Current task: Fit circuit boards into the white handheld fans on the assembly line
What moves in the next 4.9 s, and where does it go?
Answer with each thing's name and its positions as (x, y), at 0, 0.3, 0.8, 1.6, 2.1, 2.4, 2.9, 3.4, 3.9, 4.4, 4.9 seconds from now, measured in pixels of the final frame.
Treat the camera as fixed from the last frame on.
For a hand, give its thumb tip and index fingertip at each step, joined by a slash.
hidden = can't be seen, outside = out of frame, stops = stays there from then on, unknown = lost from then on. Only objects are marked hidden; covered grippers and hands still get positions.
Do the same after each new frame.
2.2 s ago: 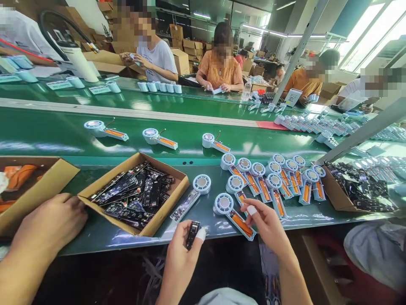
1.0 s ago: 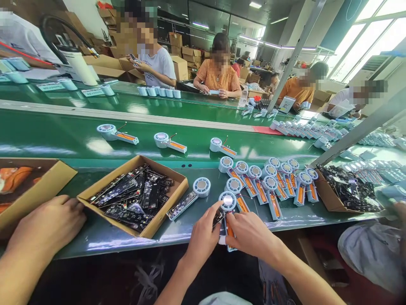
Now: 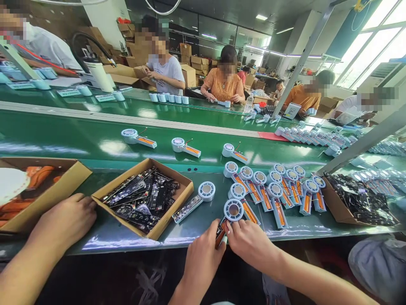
black circuit board: (219, 230) (219, 232) (215, 238) (212, 237) (215, 224) (214, 224) (215, 225) (217, 222) (213, 224) stops
left hand: (218, 239)/(220, 224) (217, 241)/(221, 239) (224, 241)/(221, 227) (219, 233)/(218, 222) (214, 227)/(219, 221) (217, 222)/(222, 221) (218, 221)/(223, 228) (217, 223)/(225, 222) (212, 225)/(218, 222) (215, 228)/(221, 223) (215, 225)/(221, 225)
right hand: (233, 230)/(228, 229) (234, 232)/(231, 237) (233, 220)/(227, 214) (233, 225)/(230, 221) (233, 215)/(230, 215) (232, 217)/(226, 211) (231, 218)/(223, 215) (229, 217)/(220, 215) (231, 226)/(222, 228) (229, 222)/(220, 222) (227, 224)/(217, 224)

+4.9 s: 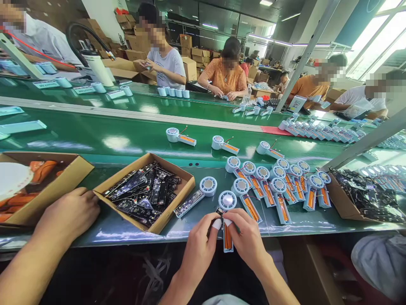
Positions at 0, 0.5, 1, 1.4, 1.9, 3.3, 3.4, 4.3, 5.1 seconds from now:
black circuit board: (216, 219) (213, 221) (213, 221) (213, 225) (212, 225) (214, 225) (210, 225) (211, 224) (221, 225)
left hand: (217, 220)/(223, 221) (218, 220)/(224, 223) (216, 219)/(220, 223) (210, 226)/(217, 215) (213, 225)/(222, 216) (214, 225)/(224, 216) (215, 223)/(224, 216) (204, 233)/(223, 218) (215, 232)/(224, 220)
right hand: (229, 220)/(219, 219) (229, 223)/(217, 221) (225, 220)/(217, 221) (228, 217)/(222, 219) (228, 215)/(222, 217) (230, 216)/(223, 217) (229, 215)/(222, 214) (231, 213)/(228, 211) (232, 221)/(223, 221)

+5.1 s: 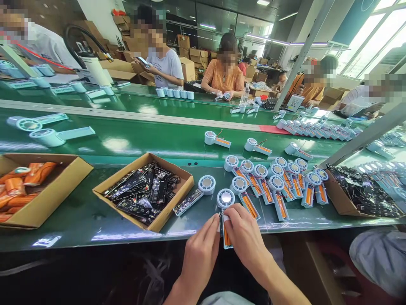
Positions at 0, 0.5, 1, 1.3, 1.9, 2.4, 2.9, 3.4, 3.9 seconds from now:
white handheld fan with orange battery: (226, 215) (226, 216) (228, 218) (225, 223) (218, 209) (226, 219) (224, 212) (223, 209) (229, 209)
black circuit board: (219, 222) (216, 218) (243, 234) (246, 235) (232, 225) (235, 233) (234, 234) hidden hidden
left hand: (214, 229)/(222, 217) (210, 222)/(224, 216) (229, 223)/(227, 215) (230, 222)/(230, 213) (218, 213)/(215, 206) (227, 224)/(225, 213) (221, 216)/(221, 209) (220, 215)/(218, 210) (199, 208)/(204, 202)
right hand: (230, 218)/(222, 218) (224, 215)/(217, 216) (234, 217)/(233, 218) (236, 222)/(238, 218) (233, 226)/(233, 232) (232, 222)/(238, 243) (232, 236)/(230, 219) (230, 234)/(226, 207) (239, 231)/(231, 210)

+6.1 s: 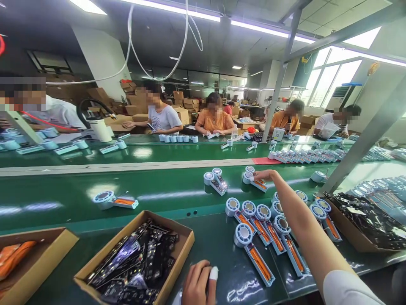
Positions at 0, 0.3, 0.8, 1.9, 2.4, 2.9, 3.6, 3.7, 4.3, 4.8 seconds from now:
white handheld fan with orange battery: hidden hidden (223, 281) (233, 281) (224, 296) outside outside (218, 303) (220, 296) (221, 293)
black circuit board: hidden hidden hidden (166, 283) outside (197, 287) (203, 298) (207, 289) (196, 292) (199, 293)
left hand: (208, 274)/(212, 273) (209, 274)/(215, 272) (142, 249)/(146, 248) (167, 267)/(160, 252) (200, 301)/(195, 297) (209, 290)/(210, 297) (214, 288)/(213, 286) (220, 281)/(219, 280) (213, 277)/(216, 273) (214, 283)/(214, 286)

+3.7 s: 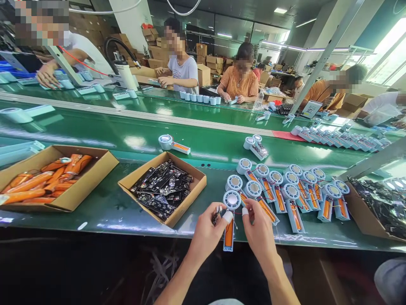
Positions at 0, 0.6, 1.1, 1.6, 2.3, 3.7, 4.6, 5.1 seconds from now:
black circuit board: (216, 217) (207, 216) (209, 218) (212, 216) (216, 218) (210, 222) (217, 218) (214, 228)
left hand: (227, 215)/(226, 215) (222, 211)/(223, 210) (221, 215)/(221, 218) (214, 216)/(216, 221) (212, 223)/(218, 226) (210, 225)/(218, 217) (212, 223)/(220, 219) (215, 229)/(223, 217)
right hand: (246, 211)/(243, 203) (233, 217)/(222, 211) (227, 219)/(218, 220) (228, 217)/(220, 219) (228, 220)/(223, 224) (231, 214)/(228, 204) (229, 217)/(219, 215) (231, 220)/(225, 227)

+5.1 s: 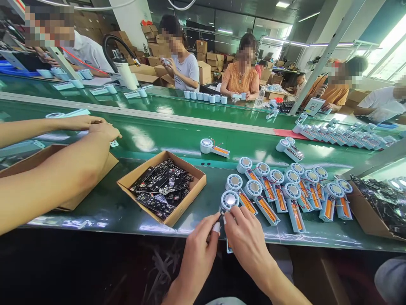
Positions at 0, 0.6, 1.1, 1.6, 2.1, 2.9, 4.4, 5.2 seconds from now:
black circuit board: (214, 227) (211, 229) (211, 228) (208, 224) (207, 219) hidden hidden (247, 245)
left hand: (214, 228)/(223, 216) (217, 225)/(224, 217) (217, 225)/(224, 216) (215, 222)/(225, 218) (210, 220)/(217, 211) (206, 228)/(222, 213) (217, 231)/(227, 219) (226, 225)/(230, 215)
right hand: (231, 219)/(225, 226) (230, 216)/(228, 225) (230, 216)/(229, 225) (228, 216)/(220, 216) (233, 214)/(225, 211) (229, 215)/(223, 216) (227, 219)/(222, 218) (241, 235)/(241, 227)

